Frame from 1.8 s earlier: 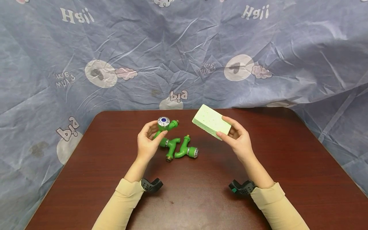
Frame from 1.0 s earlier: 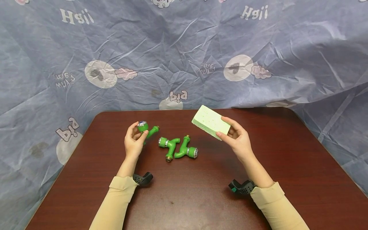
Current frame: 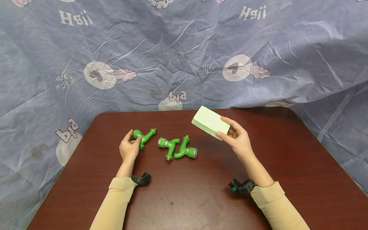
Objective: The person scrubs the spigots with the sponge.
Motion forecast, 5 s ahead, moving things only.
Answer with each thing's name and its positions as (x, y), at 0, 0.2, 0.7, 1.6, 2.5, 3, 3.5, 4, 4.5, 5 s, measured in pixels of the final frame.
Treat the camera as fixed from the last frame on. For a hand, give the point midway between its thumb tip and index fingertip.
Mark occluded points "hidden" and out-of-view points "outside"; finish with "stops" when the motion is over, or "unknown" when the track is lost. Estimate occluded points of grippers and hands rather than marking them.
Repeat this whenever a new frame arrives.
green spigot: (170, 146) (170, 146) (170, 146) (170, 146) (169, 144) (172, 139) (179, 139) (177, 137) (178, 137) (180, 138)
light green sponge: (210, 123) (210, 123) (210, 123) (210, 124) (209, 124) (205, 127) (197, 133) (197, 133) stops
left hand: (140, 133) (140, 133) (151, 131) (167, 141) (167, 139) (169, 135) (175, 136) (172, 134) (173, 134) (175, 135)
right hand: (223, 126) (223, 126) (223, 126) (222, 127) (222, 127) (218, 130) (209, 136) (210, 137) (210, 137) (212, 135)

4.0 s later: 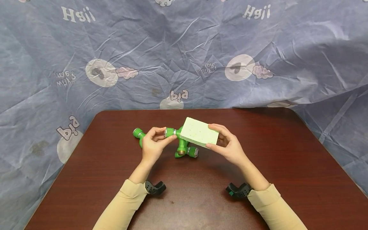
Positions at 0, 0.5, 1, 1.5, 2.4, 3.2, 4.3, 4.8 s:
green spigot: (179, 136) (179, 136) (182, 137) (182, 140) (180, 134) (181, 134) (181, 140) (182, 144)
light green sponge: (200, 132) (200, 132) (202, 131) (199, 132) (209, 127) (205, 131) (202, 133) (200, 135)
left hand: (174, 133) (175, 133) (177, 135) (179, 136) (174, 133) (177, 134) (183, 138) (182, 138)
right hand: (212, 137) (212, 136) (214, 135) (212, 136) (222, 129) (218, 133) (214, 135) (211, 137)

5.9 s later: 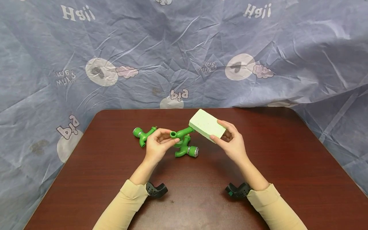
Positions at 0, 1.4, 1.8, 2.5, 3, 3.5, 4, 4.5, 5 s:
light green sponge: (207, 126) (200, 132) (198, 133) (203, 131) (205, 129) (209, 131) (208, 132) stops
left hand: (179, 137) (181, 138) (182, 138) (182, 136) (177, 133) (175, 131) (174, 131) stops
right hand: (218, 129) (213, 134) (211, 135) (214, 133) (217, 131) stops

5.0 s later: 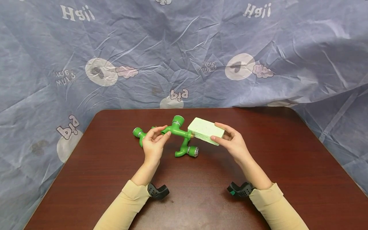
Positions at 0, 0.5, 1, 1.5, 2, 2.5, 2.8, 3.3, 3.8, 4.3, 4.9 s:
green spigot: (175, 129) (181, 138) (182, 136) (184, 136) (178, 132) (179, 133) (179, 133) (183, 138) (184, 138) (186, 138) (184, 135)
light green sponge: (206, 131) (199, 130) (203, 126) (209, 125) (209, 123) (209, 125) (209, 126) (200, 129) (205, 126) (208, 127) (210, 127)
left hand: (172, 130) (178, 133) (177, 132) (178, 132) (174, 130) (175, 131) (176, 132) (181, 136) (183, 137) (185, 140) (178, 135)
right hand: (218, 131) (211, 134) (215, 131) (220, 128) (221, 127) (221, 127) (220, 128) (212, 133) (214, 131) (219, 128) (222, 128)

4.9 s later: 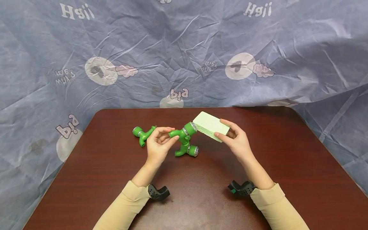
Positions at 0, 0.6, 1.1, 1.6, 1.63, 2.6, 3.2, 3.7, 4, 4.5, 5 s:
green spigot: (184, 134) (183, 134) (183, 139) (183, 141) (183, 141) (178, 139) (178, 137) (181, 140) (179, 137) (175, 134) (174, 133)
light green sponge: (210, 127) (206, 128) (202, 131) (201, 129) (199, 131) (204, 130) stops
left hand: (178, 135) (180, 134) (186, 136) (186, 137) (186, 138) (183, 135) (180, 132) (184, 136) (182, 133) (178, 131) (177, 131)
right hand: (222, 127) (218, 129) (212, 134) stops

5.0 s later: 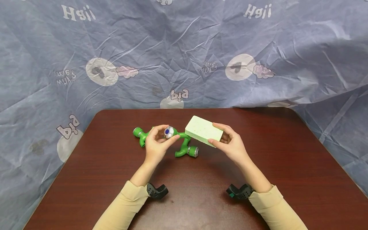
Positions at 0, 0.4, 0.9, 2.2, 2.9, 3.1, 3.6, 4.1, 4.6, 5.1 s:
green spigot: (174, 134) (173, 132) (174, 134) (180, 139) (181, 136) (183, 138) (185, 138) (182, 132) (174, 131) (171, 135)
left hand: (177, 132) (176, 130) (178, 134) (186, 139) (183, 139) (184, 140) (185, 141) (178, 135) (170, 134) (168, 138)

